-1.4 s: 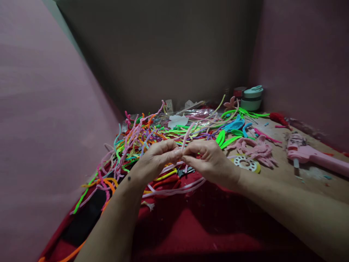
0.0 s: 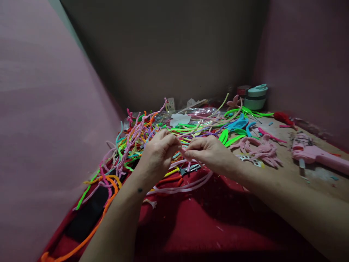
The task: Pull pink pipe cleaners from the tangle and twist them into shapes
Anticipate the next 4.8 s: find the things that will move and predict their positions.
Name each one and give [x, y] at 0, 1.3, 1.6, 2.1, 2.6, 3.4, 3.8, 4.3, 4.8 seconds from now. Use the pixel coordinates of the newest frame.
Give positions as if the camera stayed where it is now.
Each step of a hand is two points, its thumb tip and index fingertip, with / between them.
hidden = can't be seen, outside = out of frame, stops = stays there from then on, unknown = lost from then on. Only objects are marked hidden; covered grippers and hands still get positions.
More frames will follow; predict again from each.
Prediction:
pink pipe cleaner petal: [182, 150] [183, 151] [183, 152] [195, 143] [196, 144] [197, 139] [196, 141] [192, 147] [193, 148]
left hand: [180, 146]/[181, 150] [187, 143]/[186, 148] [184, 143]/[184, 147] [190, 141]/[189, 147] [194, 148]/[192, 155] [190, 146]/[194, 143] [195, 151]/[196, 151] [189, 150]/[191, 152] [192, 153]/[192, 156]
right hand: [182, 153]/[188, 163] [182, 152]/[186, 160] [180, 155]/[186, 163] [190, 139]/[189, 144] [192, 139]/[195, 145] [194, 137]/[197, 139] [192, 141]/[200, 144] [189, 146]/[199, 149] [191, 150]/[193, 151]

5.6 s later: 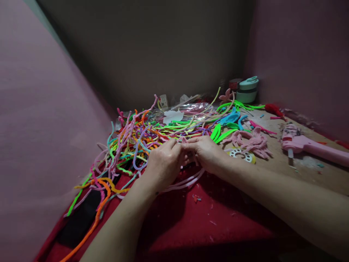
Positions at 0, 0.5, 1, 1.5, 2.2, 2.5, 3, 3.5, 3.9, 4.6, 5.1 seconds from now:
pink pipe cleaner petal: [184, 143] [184, 142] [184, 144] [184, 138] [186, 139] [186, 140] [185, 145] [178, 139] stops
left hand: [185, 152]/[182, 154] [178, 148]/[181, 144] [182, 151]/[183, 136] [190, 151]/[183, 143] [188, 155]/[186, 146] [187, 146]/[187, 147] [185, 147]/[184, 153] [179, 142]/[176, 144] [182, 144]/[176, 146] [183, 146]/[178, 147] [183, 145]/[179, 145]
right hand: [177, 146]/[183, 150] [178, 144]/[182, 145] [176, 148]/[178, 150] [183, 140]/[183, 140] [187, 139]/[188, 138] [185, 141]/[186, 141] [184, 135]/[187, 144] [179, 147]/[180, 151] [180, 135]/[187, 139] [178, 143]/[180, 147] [181, 142]/[180, 147]

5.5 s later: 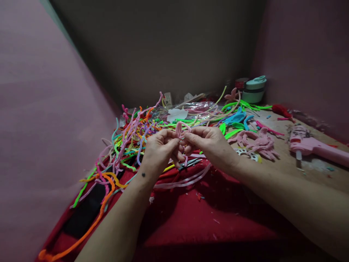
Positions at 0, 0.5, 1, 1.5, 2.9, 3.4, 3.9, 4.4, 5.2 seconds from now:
pink pipe cleaner petal: [179, 135] [185, 135] [188, 140] [186, 142] [182, 143] [182, 146] [182, 147] [182, 146] [181, 144]
left hand: [185, 140]/[181, 140] [189, 140]/[186, 140] [187, 147]/[186, 147] [189, 145]/[186, 149] [183, 141]/[180, 137] [185, 142]/[181, 144] [182, 142]/[182, 147] [183, 141]/[180, 146] [182, 139]/[180, 145]
right hand: [184, 135]/[186, 144] [186, 132]/[185, 139] [188, 131]/[190, 136] [187, 134]/[188, 138] [180, 145]/[184, 158] [179, 152]/[181, 159] [181, 152]/[190, 159] [179, 149]/[185, 152] [185, 149]/[188, 154]

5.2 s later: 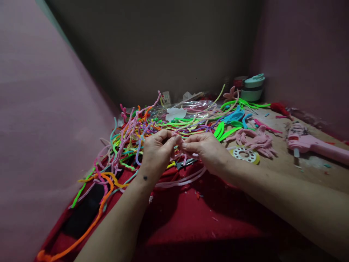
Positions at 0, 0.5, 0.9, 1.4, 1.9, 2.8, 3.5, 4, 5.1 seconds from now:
pink pipe cleaner petal: [179, 143] [181, 146] [183, 144] [185, 138] [187, 136] [193, 133] [186, 136] [190, 133] [185, 145]
left hand: [180, 138]/[178, 144] [183, 140]/[181, 146] [183, 141]/[185, 144] [186, 144]/[184, 146] [185, 141]/[180, 150] [199, 146]/[196, 153] [184, 146]/[187, 147] [172, 132]/[171, 136] [182, 139]/[183, 142]
right hand: [183, 148]/[186, 153] [183, 149]/[185, 155] [188, 150]/[190, 154] [185, 144]/[190, 149] [186, 141]/[193, 148] [188, 127]/[191, 141] [181, 135]/[191, 144] [185, 132]/[193, 142] [182, 150]/[188, 155]

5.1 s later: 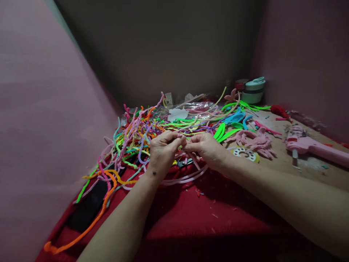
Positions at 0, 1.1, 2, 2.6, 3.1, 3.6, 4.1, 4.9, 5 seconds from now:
pink pipe cleaner petal: [187, 144] [188, 139] [187, 141] [187, 137] [188, 136] [188, 138] [190, 135] stops
left hand: [184, 139]/[185, 141] [191, 141]/[184, 146] [187, 144]/[185, 146] [185, 142]/[187, 140] [187, 143]/[186, 149] [183, 144]/[182, 148] [181, 143]/[184, 142] [185, 148]/[186, 150] [185, 147]/[186, 149]
right hand: [184, 149]/[190, 153] [188, 142]/[191, 146] [189, 144]/[192, 147] [186, 140]/[187, 139] [186, 136]/[187, 142] [186, 137]/[191, 144] [187, 139]/[194, 142] stops

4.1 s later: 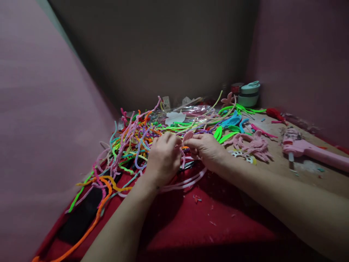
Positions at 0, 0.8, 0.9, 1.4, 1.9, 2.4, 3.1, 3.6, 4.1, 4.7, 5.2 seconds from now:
pink pipe cleaner petal: [187, 139] [188, 138] [188, 138] [188, 131] [261, 92] [277, 97] [281, 96] [280, 97] [286, 94] [288, 94] [291, 93]
left hand: [178, 148]/[181, 146] [182, 152]/[183, 155] [182, 151]/[182, 154] [191, 141]/[189, 147] [229, 139]/[227, 142] [235, 130]/[222, 142] [232, 134]/[229, 132] [246, 143]/[250, 146] [239, 140]/[240, 144] [238, 141]/[239, 144] [252, 145]/[253, 150]
right hand: [184, 144]/[190, 146] [186, 142]/[192, 147] [185, 142]/[191, 146] [188, 135]/[189, 139] [257, 97]/[262, 98] [273, 103]/[276, 105] [276, 102]/[281, 104] [275, 104]/[281, 104] [282, 101]/[288, 101] [284, 100]/[291, 99] [287, 98]/[294, 99]

